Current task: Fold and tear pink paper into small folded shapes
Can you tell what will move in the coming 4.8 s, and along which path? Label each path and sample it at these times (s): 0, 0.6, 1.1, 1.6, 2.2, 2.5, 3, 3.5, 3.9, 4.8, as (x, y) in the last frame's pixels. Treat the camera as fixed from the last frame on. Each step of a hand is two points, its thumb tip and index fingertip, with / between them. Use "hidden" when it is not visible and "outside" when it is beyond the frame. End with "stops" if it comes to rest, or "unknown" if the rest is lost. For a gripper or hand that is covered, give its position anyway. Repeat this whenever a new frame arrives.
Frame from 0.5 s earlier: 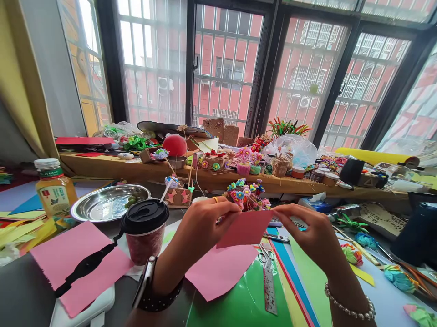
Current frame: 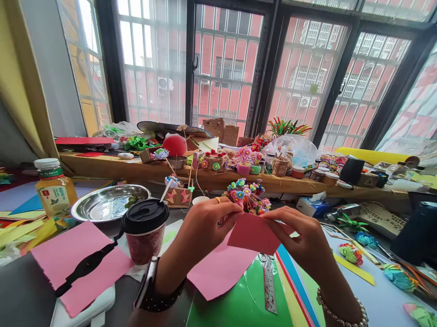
rectangular pink paper sheet: (254, 233) (249, 227) (256, 192) (255, 200) (255, 207) (256, 214) (255, 218) (252, 220) (260, 222) (266, 227)
left hand: (236, 215)/(242, 216) (233, 209)/(237, 212) (226, 188)/(226, 189) (236, 198)/(222, 168) (271, 226)/(234, 177) (278, 227)/(243, 184) (274, 217)/(249, 187) (270, 216)/(250, 187) (242, 197)/(237, 179) (262, 225)/(263, 197)
right hand: (269, 222)/(260, 223) (284, 211)/(279, 209) (275, 206)/(268, 208) (272, 211)/(268, 216) (268, 221)/(269, 233) (265, 222)/(266, 238) (261, 225)/(257, 236) (253, 232)/(257, 240) (293, 210)/(295, 217) (277, 215)/(271, 212)

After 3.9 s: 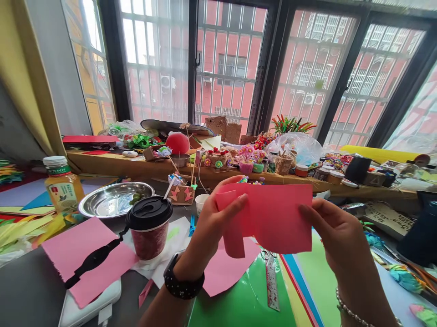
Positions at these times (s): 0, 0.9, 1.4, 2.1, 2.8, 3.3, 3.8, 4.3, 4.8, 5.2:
rectangular pink paper sheet: (265, 218) (271, 223) (272, 226) (274, 231) (276, 234) (273, 274) (269, 291) (262, 290) (269, 294) (270, 293)
left hand: (247, 193)/(241, 175) (266, 221)/(267, 193) (256, 220)/(263, 216) (263, 219)/(268, 215) (266, 221)/(270, 214) (256, 236)/(262, 241) (262, 247)/(263, 255) (253, 241)/(261, 249) (259, 243)/(265, 251) (265, 246)/(266, 252)
right hand: (299, 206)/(300, 213) (282, 211)/(275, 208) (272, 216)/(269, 213) (275, 217)/(269, 214) (276, 219)/(270, 216) (274, 245)/(269, 251) (270, 256)/(268, 266) (267, 247)/(265, 266) (270, 252)/(268, 266) (272, 254)/(269, 270)

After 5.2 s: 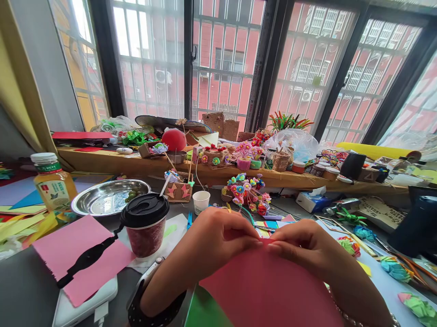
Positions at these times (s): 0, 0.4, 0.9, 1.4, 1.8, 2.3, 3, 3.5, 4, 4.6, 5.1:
rectangular pink paper sheet: (265, 289) (263, 287) (263, 288) (264, 287) (259, 287) (256, 287) (258, 288) (259, 287) (258, 287) (251, 237) (248, 244)
left hand: (260, 242)/(262, 248) (259, 241)/(258, 249) (259, 243)/(260, 251) (261, 243)/(262, 250) (257, 243)/(258, 251) (257, 268)/(242, 264) (249, 259)/(242, 257) (250, 258)/(249, 263) (250, 255)/(249, 262) (243, 220)/(234, 226) (243, 239)/(231, 238)
right hand: (267, 250)/(265, 265) (264, 253)/(263, 266) (266, 255)/(266, 269) (265, 245)/(266, 264) (263, 253)/(263, 264) (264, 270)/(271, 274) (264, 258)/(264, 267) (267, 267)/(274, 273) (267, 261)/(266, 266) (284, 215)/(280, 209) (284, 213)/(280, 210)

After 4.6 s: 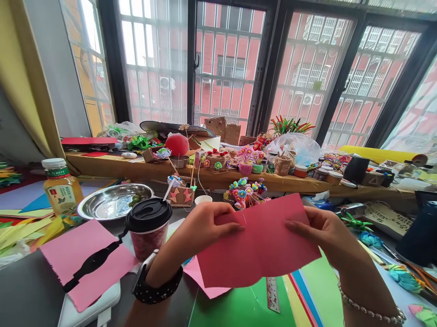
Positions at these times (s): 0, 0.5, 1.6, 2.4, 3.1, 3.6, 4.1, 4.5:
rectangular pink paper sheet: (254, 243) (251, 250) (249, 240) (249, 245) (253, 254) (252, 255) (250, 254) (250, 239)
left hand: (245, 226)/(237, 231) (246, 245)/(234, 243) (245, 231)/(244, 233) (239, 235)/(244, 239) (244, 231)/(249, 237) (244, 237)/(246, 241) (244, 234)/(246, 237) (235, 219)/(231, 222)
right hand: (286, 221)/(282, 215) (286, 219)/(283, 216) (280, 225)/(279, 222) (279, 229)/(279, 225) (277, 217)/(280, 226) (277, 218)/(279, 226) (276, 217)/(279, 225) (277, 212)/(279, 217)

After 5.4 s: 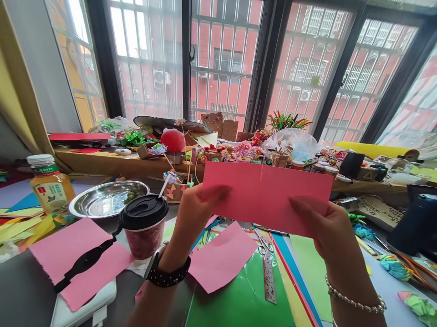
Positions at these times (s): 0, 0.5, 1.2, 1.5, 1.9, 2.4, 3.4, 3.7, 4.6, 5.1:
rectangular pink paper sheet: (263, 196) (261, 198) (263, 200) (262, 201) (261, 200) (261, 201) (258, 186) (249, 188) (244, 187) (241, 190)
left hand: (233, 190)/(230, 188) (234, 191)/(231, 189) (232, 192)/(230, 194) (232, 194)/(230, 191) (230, 192)/(227, 191) (231, 191)/(228, 199) (246, 189)/(243, 182) (244, 191)/(239, 188) unknown
right hand: (291, 199)/(292, 196) (292, 200)/(292, 200) (293, 197)/(294, 199) (292, 196)/(293, 199) (291, 196)/(292, 200) (291, 196)/(291, 199) (287, 194)/(290, 193) (277, 198)/(277, 197) (272, 201)/(274, 197) (267, 200)/(268, 199)

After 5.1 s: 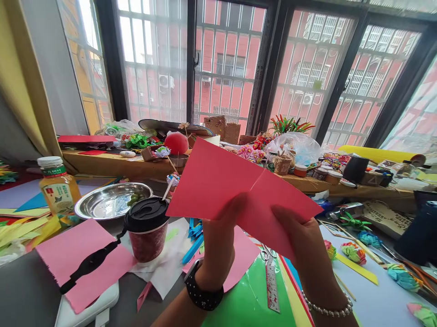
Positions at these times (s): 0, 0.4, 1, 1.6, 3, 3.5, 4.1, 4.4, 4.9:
rectangular pink paper sheet: (246, 194) (244, 194) (247, 191) (250, 191) (244, 195) (244, 193) (242, 193) (241, 193) (251, 187)

